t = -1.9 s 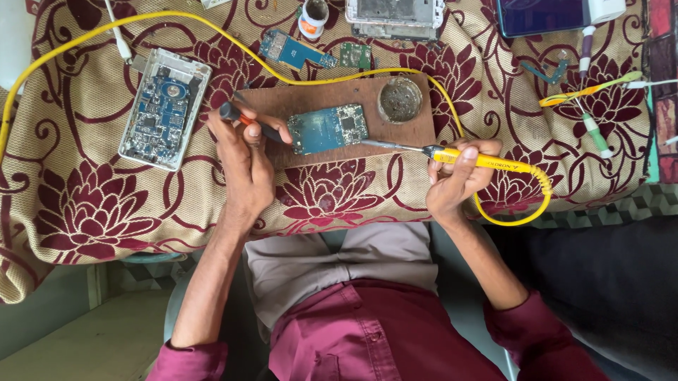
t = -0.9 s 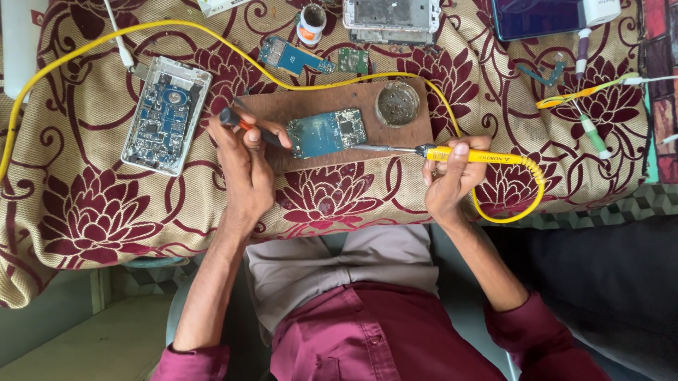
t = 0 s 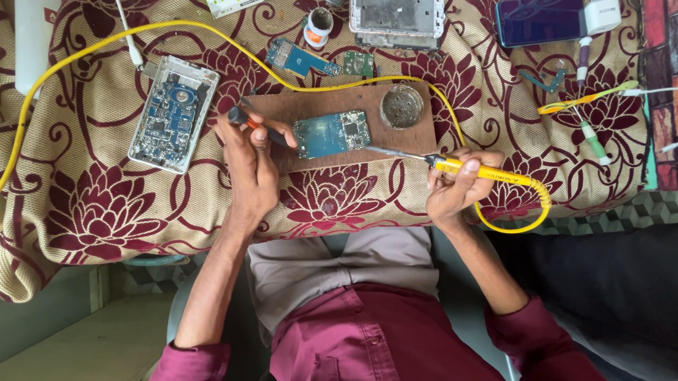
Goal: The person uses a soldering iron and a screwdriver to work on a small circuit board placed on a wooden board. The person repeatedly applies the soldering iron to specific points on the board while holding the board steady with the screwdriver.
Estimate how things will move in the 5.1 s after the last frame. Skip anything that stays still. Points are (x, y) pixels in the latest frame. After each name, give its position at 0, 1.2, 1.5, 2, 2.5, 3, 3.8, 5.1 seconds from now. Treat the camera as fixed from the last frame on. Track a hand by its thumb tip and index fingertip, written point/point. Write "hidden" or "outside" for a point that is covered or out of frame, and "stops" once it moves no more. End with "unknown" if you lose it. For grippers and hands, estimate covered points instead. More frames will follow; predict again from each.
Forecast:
yellow soldering iron: (450, 165) (445, 175) (446, 178) (480, 152) (474, 157) (449, 169) (439, 178) (435, 181)
right hand: (473, 162)/(465, 160) (460, 176)/(461, 174) (463, 182)/(464, 176) (512, 158)/(487, 142) (506, 151)/(490, 144) (472, 166)/(461, 163) (456, 182)/(453, 177) (447, 187)/(448, 179)

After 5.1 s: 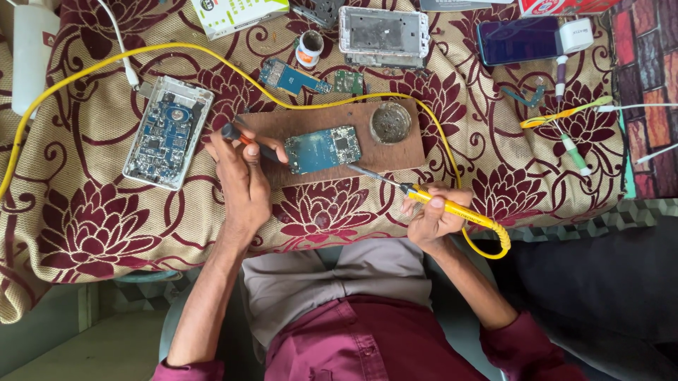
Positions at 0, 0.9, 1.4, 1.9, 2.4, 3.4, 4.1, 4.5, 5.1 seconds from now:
yellow soldering iron: (422, 196) (422, 195) (425, 192) (425, 193) (422, 194) (425, 193) (420, 194) (425, 193) (433, 172)
right hand: (433, 201)/(434, 193) (434, 201)/(436, 193) (440, 197)/(440, 191) (441, 198)/(440, 192) (436, 196)/(437, 193) (442, 199)/(441, 193) (433, 199)/(434, 193) (440, 197)/(440, 193) (450, 182)/(442, 160)

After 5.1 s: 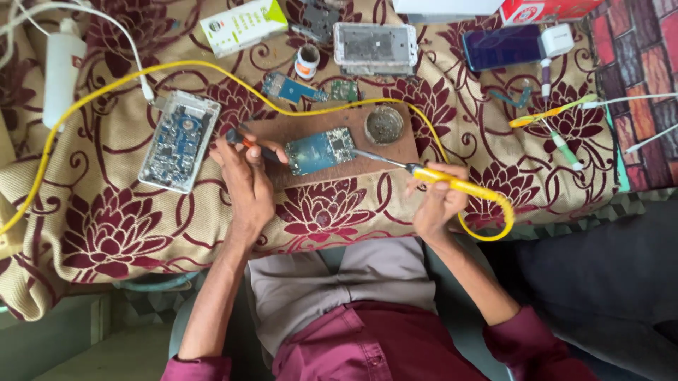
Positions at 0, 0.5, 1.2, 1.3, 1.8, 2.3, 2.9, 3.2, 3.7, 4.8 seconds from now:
yellow soldering iron: (427, 175) (426, 167) (452, 141) (455, 146) (468, 131) (477, 123) (452, 112) (446, 115) (446, 105) (419, 161)
left hand: (252, 145)/(255, 140) (245, 156)/(249, 147) (245, 149)/(251, 139) (239, 142)/(245, 141) (244, 140)/(252, 140) (241, 141)/(249, 140) (237, 140)/(243, 136) (241, 141)/(247, 137) stops
right hand: (444, 182)/(435, 163) (432, 178)/(433, 160) (470, 139)/(460, 131) (477, 141)/(466, 137) (486, 125)/(477, 126) (498, 110)/(478, 132) (463, 99)/(454, 111) (458, 101)/(455, 108) (458, 93)/(451, 100) (437, 161)/(425, 153)

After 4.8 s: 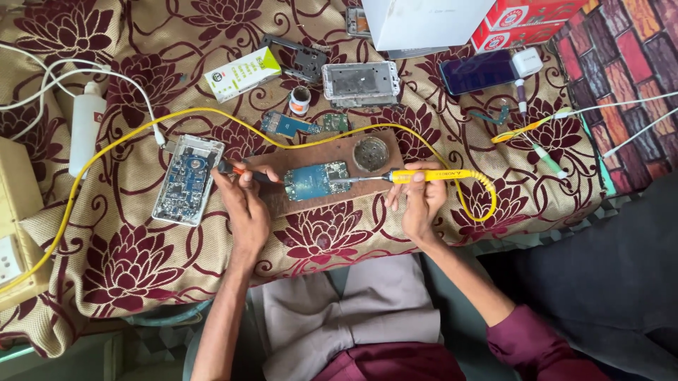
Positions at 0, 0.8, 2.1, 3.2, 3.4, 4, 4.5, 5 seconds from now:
yellow soldering iron: (403, 177) (407, 192) (413, 190) (405, 186) (403, 187) (408, 186) stops
right hand: (418, 174)/(407, 169) (419, 190)/(417, 188) (428, 180)/(425, 185) (418, 179)/(415, 182) (415, 179)/(410, 183) (422, 178)/(418, 181) (431, 177)/(427, 181) (428, 178)/(423, 182)

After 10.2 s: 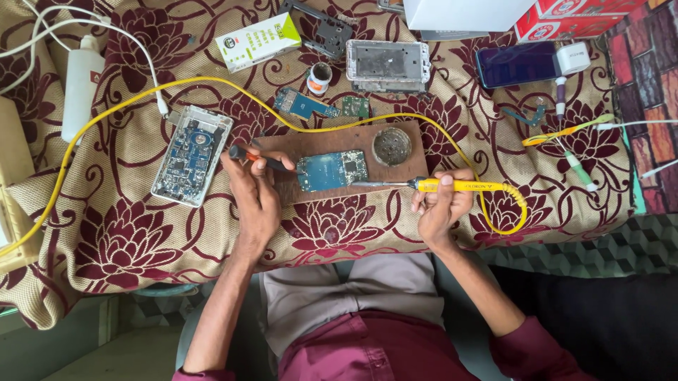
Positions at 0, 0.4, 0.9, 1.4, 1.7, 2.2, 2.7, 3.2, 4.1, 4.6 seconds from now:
yellow soldering iron: (428, 185) (426, 184) (425, 185) (426, 187) (431, 190) (433, 189) (434, 191) (437, 188) (433, 195) (434, 198)
right hand: (448, 178)/(439, 179) (446, 178)/(435, 179) (445, 179)/(434, 179) (446, 181)/(438, 181) (450, 182)/(444, 184) (453, 184)/(447, 185) (454, 184)/(448, 186) (457, 182)/(451, 185) (449, 194)/(448, 190) (449, 198)/(450, 195)

